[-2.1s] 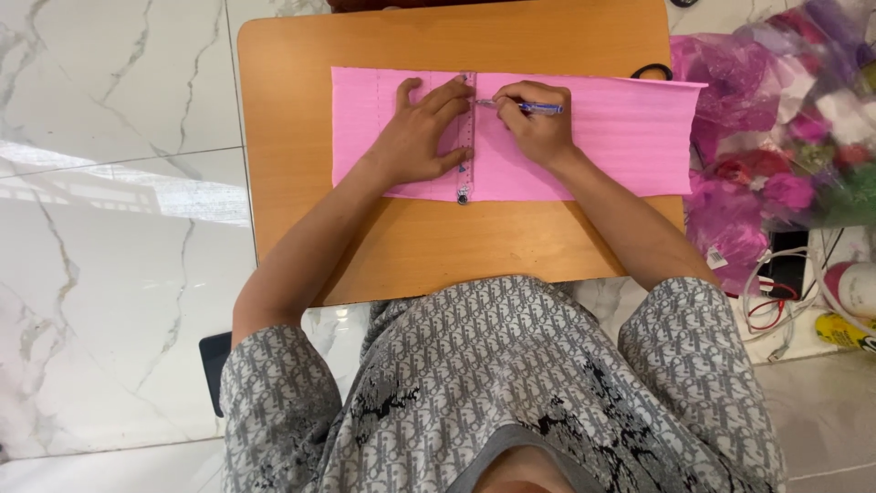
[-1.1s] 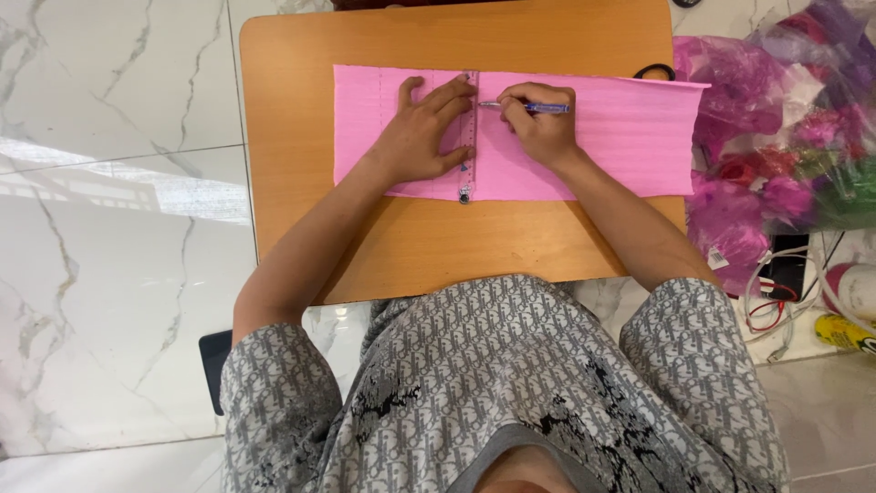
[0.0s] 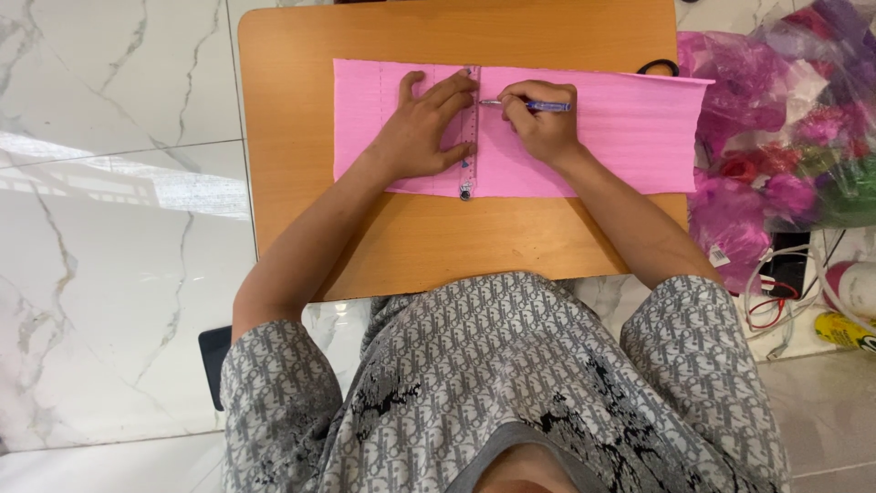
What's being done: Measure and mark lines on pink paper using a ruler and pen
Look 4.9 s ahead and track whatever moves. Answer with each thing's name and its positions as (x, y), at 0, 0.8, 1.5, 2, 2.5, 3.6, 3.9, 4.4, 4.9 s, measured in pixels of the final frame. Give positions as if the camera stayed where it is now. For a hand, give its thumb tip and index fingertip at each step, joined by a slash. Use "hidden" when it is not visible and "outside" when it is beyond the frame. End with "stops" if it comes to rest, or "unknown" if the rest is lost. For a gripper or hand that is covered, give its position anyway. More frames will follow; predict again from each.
right hand: (506, 94)/(497, 100) (507, 100)/(497, 106) (507, 98)/(497, 106) (508, 102)/(498, 111) stops

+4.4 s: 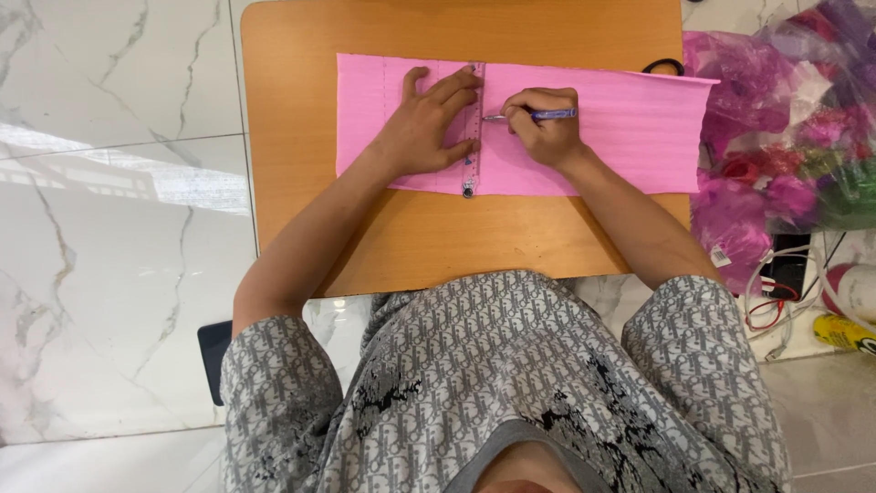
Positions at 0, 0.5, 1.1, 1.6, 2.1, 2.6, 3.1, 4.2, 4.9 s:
blue ballpoint pen: (531, 115) (534, 114) (535, 129) stops
right hand: (510, 105)/(501, 115) (515, 101)/(505, 110) (510, 126)/(511, 126) (507, 127)/(505, 128) (506, 126)/(505, 129) stops

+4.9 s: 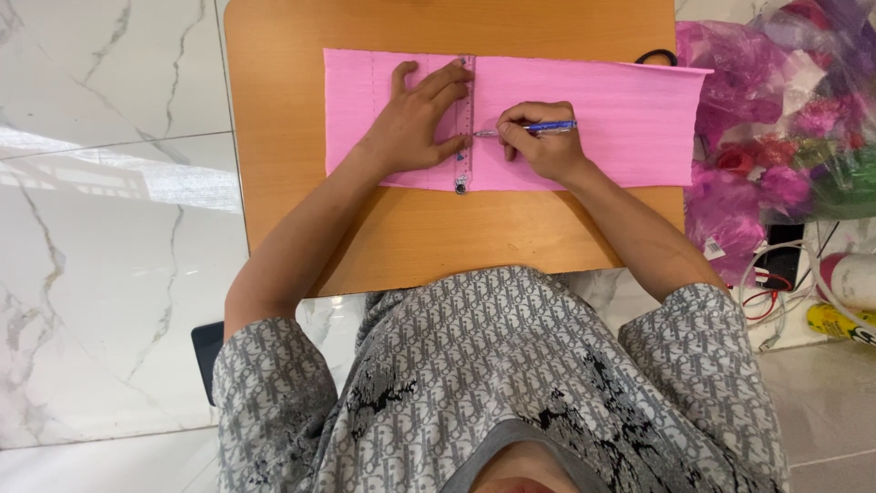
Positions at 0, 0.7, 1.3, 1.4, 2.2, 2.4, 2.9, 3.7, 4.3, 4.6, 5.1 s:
clear plastic ruler: (464, 125) (464, 124) (464, 124) (463, 126) (465, 169) stops
left hand: (469, 142)/(467, 94) (468, 142)/(467, 95) (469, 142)/(467, 94) (468, 147)/(465, 99) (473, 193)/(463, 141) (471, 194)/(460, 146) (470, 193)/(459, 148) (472, 191)/(461, 147) (473, 194)/(467, 141) stops
right hand: (499, 123)/(498, 131) (497, 127)/(497, 138) (500, 122)/(501, 132) (507, 112)/(506, 119) (505, 109)/(503, 112) (500, 131)/(501, 136) (498, 135)/(495, 140) (498, 135)/(495, 140) (495, 133)/(497, 142) (497, 129)/(498, 138) (496, 122)/(495, 127)

